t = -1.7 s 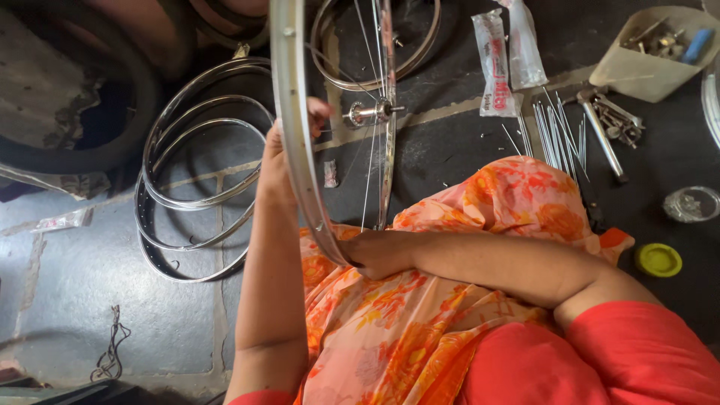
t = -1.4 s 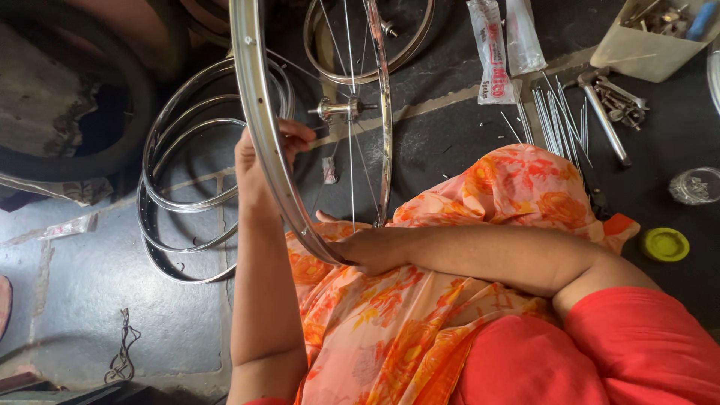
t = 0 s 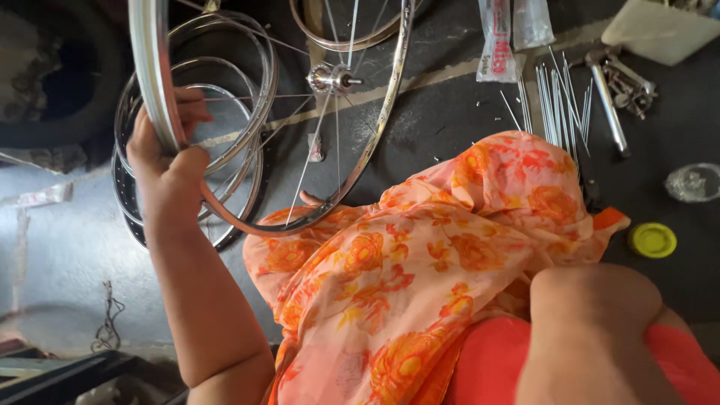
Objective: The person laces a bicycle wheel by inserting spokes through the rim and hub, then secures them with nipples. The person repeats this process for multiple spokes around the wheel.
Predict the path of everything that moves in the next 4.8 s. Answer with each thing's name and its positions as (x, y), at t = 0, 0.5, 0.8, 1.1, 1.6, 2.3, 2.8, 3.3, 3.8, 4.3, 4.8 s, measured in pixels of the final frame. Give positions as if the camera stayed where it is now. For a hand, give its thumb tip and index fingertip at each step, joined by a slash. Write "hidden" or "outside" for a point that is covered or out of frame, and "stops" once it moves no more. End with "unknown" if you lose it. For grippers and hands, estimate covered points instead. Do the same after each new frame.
partly laced bicycle wheel with chrome rim and hub: (319, 79) (328, 82) (331, 84) (337, 78) (328, 78) (293, 83) (281, 92) (287, 92) (293, 90) (295, 93) (294, 97)
left hand: (190, 160)/(193, 100) (232, 147)/(231, 97) (247, 142)/(244, 101) (263, 126)/(261, 91) (245, 131)/(236, 91) (221, 198)/(211, 130) (204, 200)/(184, 127) (204, 212)/(184, 139) (219, 219)/(198, 139) (217, 217)/(193, 141) (202, 221)/(181, 149)
right hand: outside outside (382, 231)/(357, 214) (441, 156)/(435, 148) (396, 113)/(391, 82) (375, 149)/(349, 113) (374, 151)/(346, 115) (354, 143)/(330, 109) (343, 147)/(314, 110) stops

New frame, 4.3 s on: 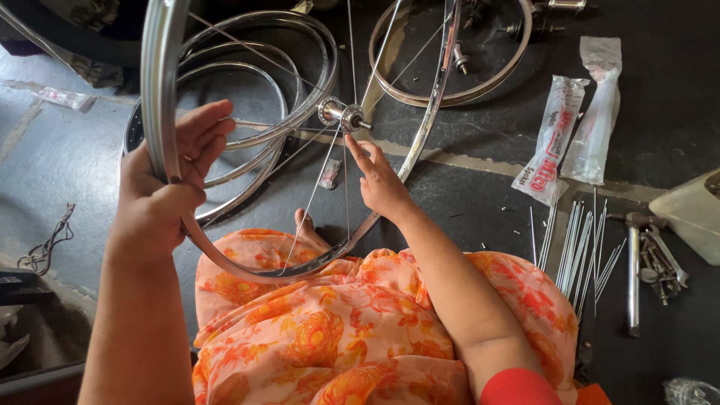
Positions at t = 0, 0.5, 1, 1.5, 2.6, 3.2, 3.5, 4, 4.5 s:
partly laced bicycle wheel with chrome rim and hub: (333, 116) (331, 119) (336, 118) (337, 119) (340, 121) (342, 123) (342, 121) (357, 126) (376, 137)
left hand: (196, 197)/(212, 115) (179, 194)/(197, 117) (192, 196)/(209, 116) (192, 201)/(209, 120) (195, 208)/(212, 126) (193, 207)/(208, 129) (190, 209)/(209, 128) (222, 208)/(244, 131) (278, 212)/(298, 136)
right hand: (364, 180)/(349, 135) (362, 181)/(348, 137) (362, 180)/(350, 136) (362, 177)/(352, 134) (365, 175)/(352, 132) (366, 172)/(357, 129) (366, 168)/(357, 125) (496, 148)/(487, 143) (525, 191)/(524, 188)

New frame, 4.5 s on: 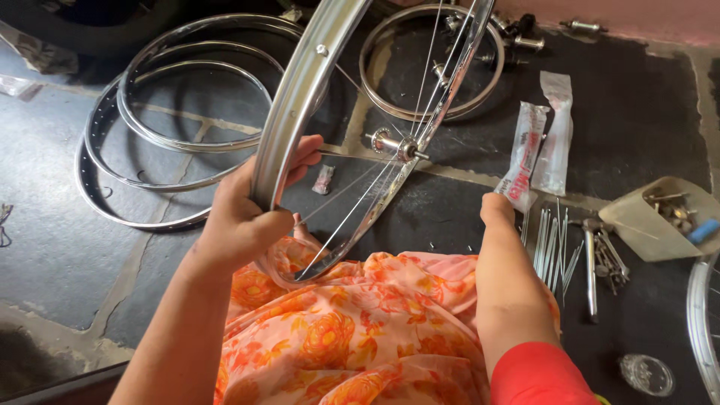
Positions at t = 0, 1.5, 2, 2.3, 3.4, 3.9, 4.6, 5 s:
partly laced bicycle wheel with chrome rim and hub: (385, 144) (423, 122) (407, 114) (406, 118) (411, 131) (418, 124) (411, 130) (390, 128)
left hand: (284, 214)/(307, 140) (432, 155)/(420, 93) (438, 164)/(452, 127) (425, 141)/(460, 123) (455, 183)/(455, 192) (454, 156)/(458, 162) (427, 150)/(428, 159) (418, 152)/(417, 158)
right hand: (487, 201)/(486, 199) (473, 287)/(469, 272) (402, 260)/(402, 253) (409, 270)/(410, 262) (406, 296)/(409, 287) (397, 299)/(399, 288) (378, 313)/(376, 304) (373, 306)/(370, 296)

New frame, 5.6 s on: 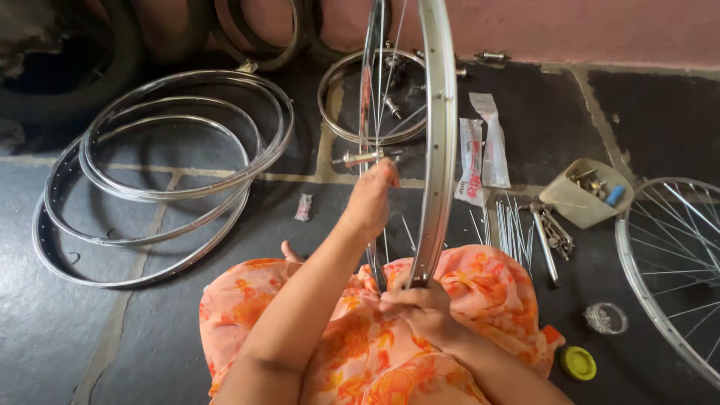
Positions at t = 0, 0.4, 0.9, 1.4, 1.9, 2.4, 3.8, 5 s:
partly laced bicycle wheel with chrome rim and hub: (385, 154) (375, 157) (354, 159) (350, 155) (349, 159) (350, 158) (345, 161) (340, 162)
left hand: (392, 176)/(394, 191) (393, 185)/(385, 201) (385, 183)/(375, 198) (377, 176)/(370, 191) (379, 177)/(372, 193) (380, 179)/(374, 194) (373, 191)/(368, 204) (371, 185)/(366, 200)
right hand: (387, 310)/(389, 301) (384, 317)/(383, 307) (499, 241)/(498, 238) (413, 71)/(426, 68) (398, 77)/(410, 75) (393, 65)/(401, 63) (378, 26)/(379, 14) (378, 123)/(379, 108)

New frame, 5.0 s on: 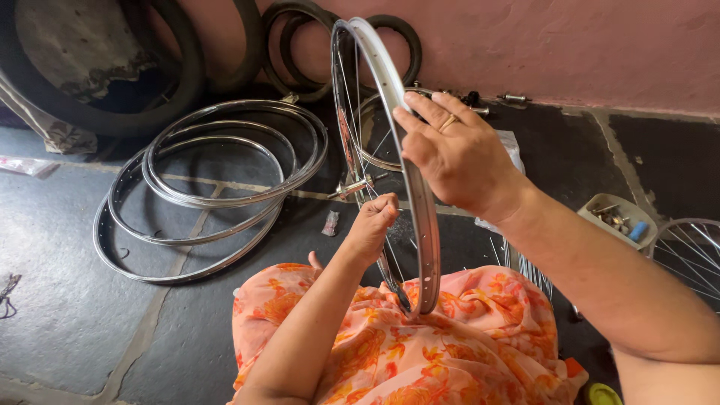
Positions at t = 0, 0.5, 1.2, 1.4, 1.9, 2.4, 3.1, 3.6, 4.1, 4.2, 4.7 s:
partly laced bicycle wheel with chrome rim and hub: (369, 181) (368, 182) (367, 180) (367, 180) (365, 181) (374, 178) (382, 171) (366, 170) (349, 168) (344, 175) (324, 208)
left hand: (395, 206)/(390, 222) (393, 203)/(397, 202) (411, 202)/(418, 201) (409, 200)/(417, 197) (405, 195)/(412, 193) (407, 183)/(418, 181) (389, 189)/(402, 175) (343, 184)/(340, 172) (247, 282)/(258, 242) (199, 315)/(209, 269) outside/(127, 397)
right hand: (408, 145)/(409, 132) (440, 219)/(436, 209) (426, 206)/(421, 195) (418, 203)/(417, 192) (417, 200)/(418, 190) (423, 196)/(426, 186) (426, 215)/(432, 211) (421, 256)/(419, 253) (426, 241)/(424, 236) (417, 232)/(418, 225) (397, 223)/(402, 220)

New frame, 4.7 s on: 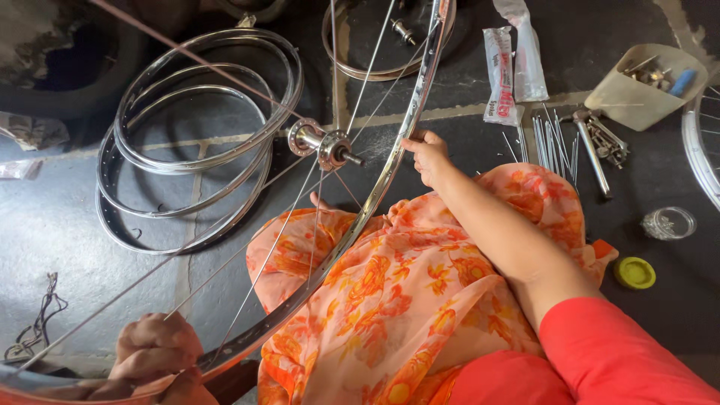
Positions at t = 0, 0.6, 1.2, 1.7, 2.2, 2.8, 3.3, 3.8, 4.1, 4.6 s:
partly laced bicycle wheel with chrome rim and hub: (317, 144) (318, 147) (314, 151) (311, 154) (320, 158) (338, 162) (337, 163) (298, 135) stops
left hand: (198, 360)/(183, 356) (202, 367)/(188, 362) (188, 380)/(179, 370) (199, 382)/(179, 374) (205, 383)/(182, 380) (213, 377)/(193, 377) (209, 384)/(188, 379) (200, 368)/(183, 359) (199, 370)/(186, 364) (165, 340)/(140, 231)
right hand: (401, 141)/(406, 135) (405, 140)/(411, 131) (403, 140)/(409, 135) (436, 85)/(437, 65) (440, 30)/(446, 22) (416, 146)/(419, 140) (411, 142)/(415, 138) (399, 140)/(403, 136) (395, 143)/(399, 138) (371, 160)/(374, 156)

